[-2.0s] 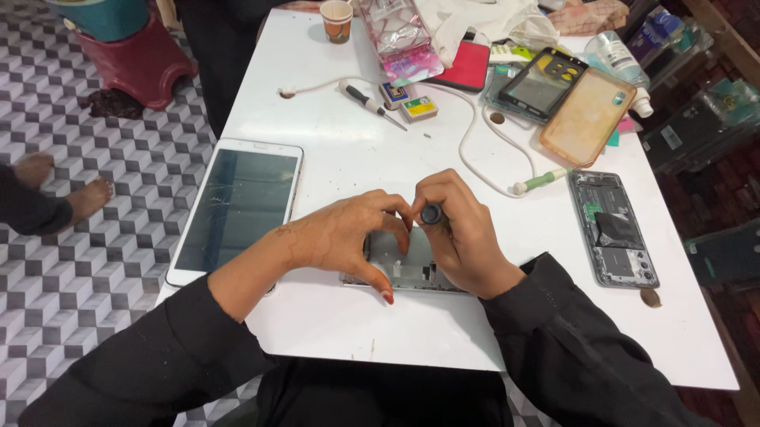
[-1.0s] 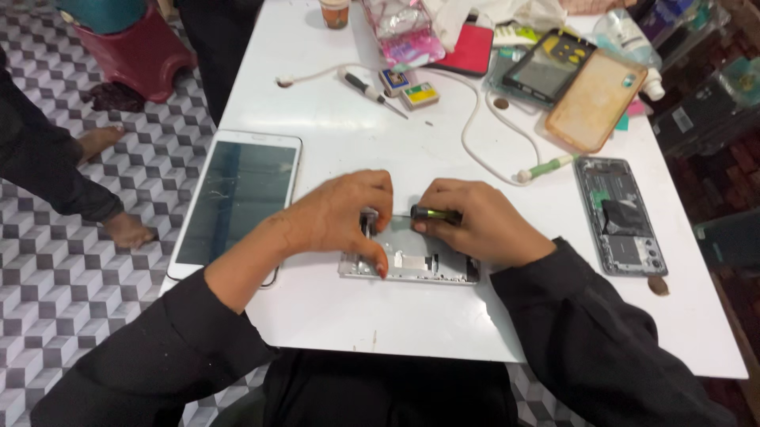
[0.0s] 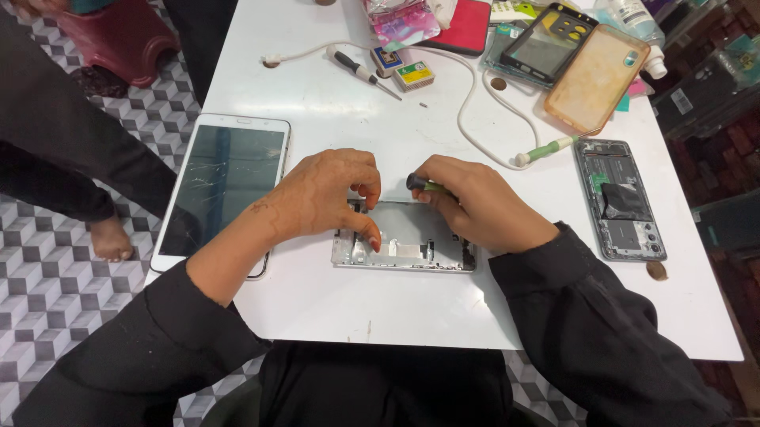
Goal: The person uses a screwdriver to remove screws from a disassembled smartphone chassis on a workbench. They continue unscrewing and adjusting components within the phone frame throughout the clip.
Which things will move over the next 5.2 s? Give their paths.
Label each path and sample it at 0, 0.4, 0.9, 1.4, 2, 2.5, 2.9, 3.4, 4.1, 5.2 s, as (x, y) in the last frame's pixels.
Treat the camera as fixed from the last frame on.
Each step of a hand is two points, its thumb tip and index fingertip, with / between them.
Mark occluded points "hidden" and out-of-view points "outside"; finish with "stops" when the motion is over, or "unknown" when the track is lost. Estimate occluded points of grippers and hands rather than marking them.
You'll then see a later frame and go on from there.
green and black precision screwdriver: (431, 187) (435, 191) (432, 198) (426, 210) (425, 204) (424, 210) (412, 221) (399, 253) stops
right hand: (427, 198)/(417, 184) (423, 210)/(415, 192) (428, 218)/(414, 205) (415, 224)/(410, 211) (429, 213)/(411, 202) (416, 222)/(417, 209) (407, 240)/(404, 228) (406, 267)/(382, 255) (401, 270)/(380, 253) (393, 271)/(391, 255)

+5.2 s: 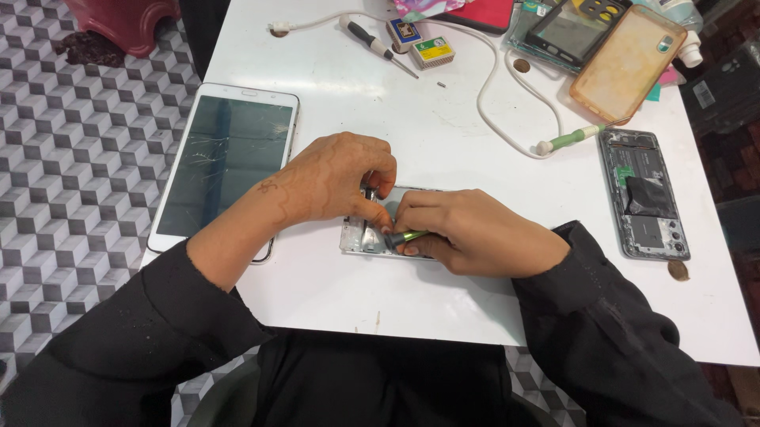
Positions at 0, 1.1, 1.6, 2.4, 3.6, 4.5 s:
green and black precision screwdriver: (410, 236) (413, 235) (416, 231) (430, 215) (431, 214) (487, 179)
left hand: (386, 233)/(375, 201) (386, 232)/(375, 199) (385, 231)/(377, 198) (381, 109)/(343, 43) (365, 89)/(354, 61) (393, 241)/(398, 199)
right hand: (407, 257)/(405, 240) (405, 259)/(406, 242) (407, 255)/(407, 241) (421, 227)/(417, 217) (425, 227)/(416, 218) (446, 168)/(452, 188)

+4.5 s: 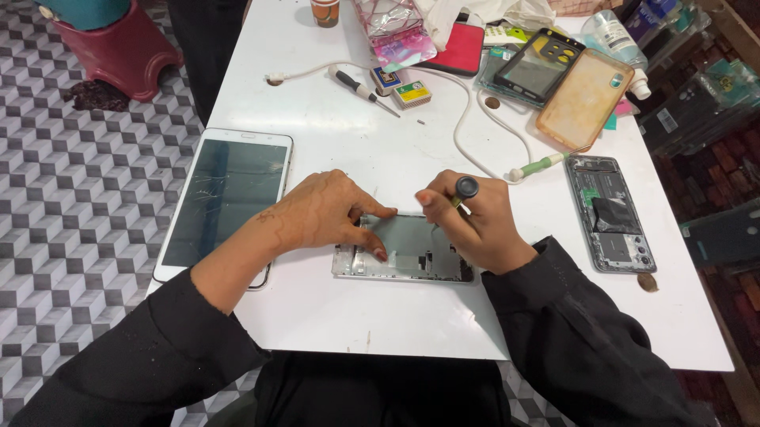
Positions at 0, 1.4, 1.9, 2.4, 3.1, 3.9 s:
green and black precision screwdriver: (461, 203) (404, 222) (404, 223) (402, 232) (403, 230) (399, 227)
right hand: (424, 195)/(431, 212) (419, 232)/(410, 175) (410, 229)/(407, 178) (401, 244)/(405, 196) (399, 260)/(412, 198) (400, 254)/(406, 188)

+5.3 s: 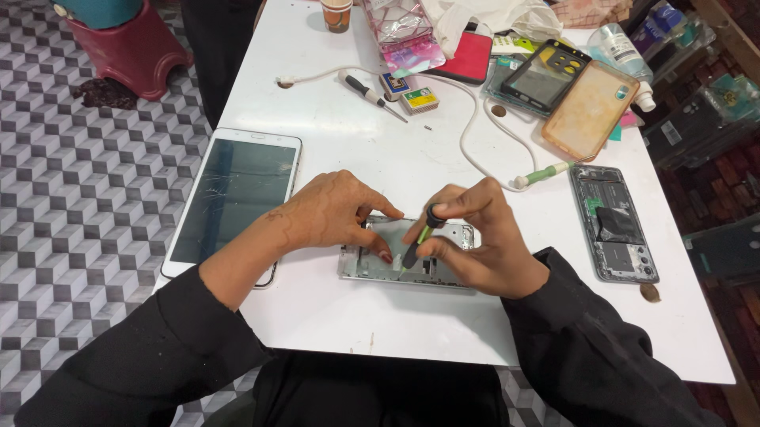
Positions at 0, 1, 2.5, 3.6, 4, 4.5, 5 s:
green and black precision screwdriver: (420, 238) (423, 247) (416, 232) (393, 205) (403, 206) (437, 200) (448, 233)
left hand: (386, 264)/(391, 224) (386, 264)/(391, 222) (326, 146)/(334, 148) (347, 174)/(354, 173) (350, 162)/(355, 154) (397, 180)/(387, 184) (400, 206)/(391, 204)
right hand: (414, 254)/(438, 208) (423, 257)/(445, 229) (405, 259)/(424, 192) (389, 241)/(381, 198) (392, 231)/(392, 166) (415, 191)/(416, 171) (410, 206)/(413, 198)

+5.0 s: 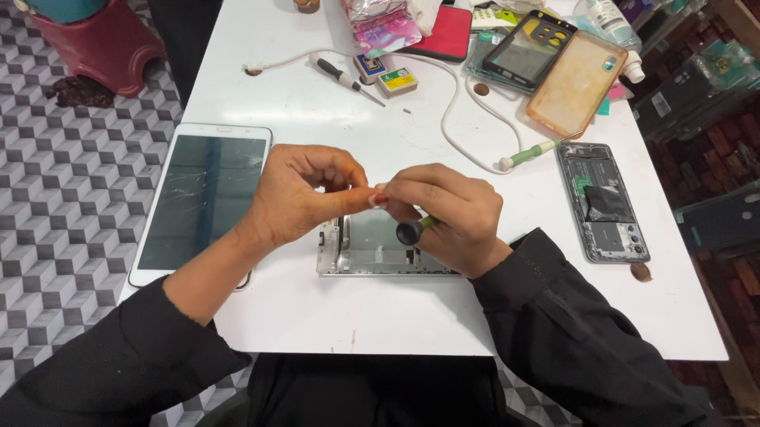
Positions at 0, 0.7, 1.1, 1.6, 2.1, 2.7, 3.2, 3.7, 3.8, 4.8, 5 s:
green and black precision screwdriver: (424, 224) (405, 227) (410, 212) (418, 246) (404, 272) (399, 273) (395, 264) (416, 205) (411, 216) (411, 230) (409, 239)
left hand: (374, 197)/(365, 196) (368, 216)/(363, 209) (373, 208)/(371, 200) (374, 291)/(389, 232) (371, 295)/(389, 233) stops
right hand: (384, 198)/(384, 189) (396, 211)/(376, 198) (403, 203)/(384, 186) (423, 260)/(408, 255) (430, 266)/(400, 268) (426, 267)/(401, 267) (408, 269)/(392, 258) (424, 206)/(449, 143) (417, 212)/(428, 171) (424, 216)/(429, 192) (420, 245)/(424, 218)

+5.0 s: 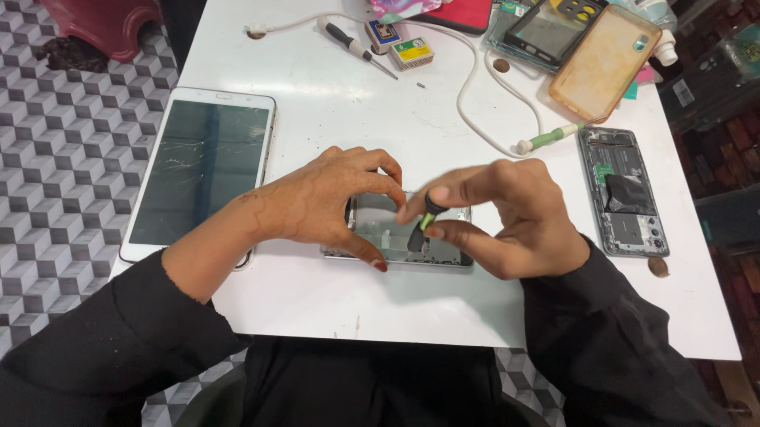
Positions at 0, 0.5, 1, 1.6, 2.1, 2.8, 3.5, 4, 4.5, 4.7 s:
green and black precision screwdriver: (425, 222) (436, 238) (433, 220) (436, 226) (421, 223) (422, 219) (420, 215) (422, 213) (422, 215) (418, 209)
left hand: (378, 280)/(398, 215) (376, 277)/(396, 218) (293, 96)/(300, 92) (298, 139)/(303, 139) (306, 125)/(311, 113) (326, 131)/(327, 135) (319, 104)/(313, 114) (279, 57)/(285, 69) (299, 73)/(294, 78) (328, 124)/(338, 115)
right hand: (435, 229)/(443, 200) (455, 230)/(490, 218) (439, 212)/(465, 194) (447, 233)/(481, 207) (429, 219)/(459, 196) (426, 226)/(446, 190) (426, 222)/(446, 186) (428, 219)/(449, 183) (429, 222)/(449, 186) (428, 216)/(443, 179)

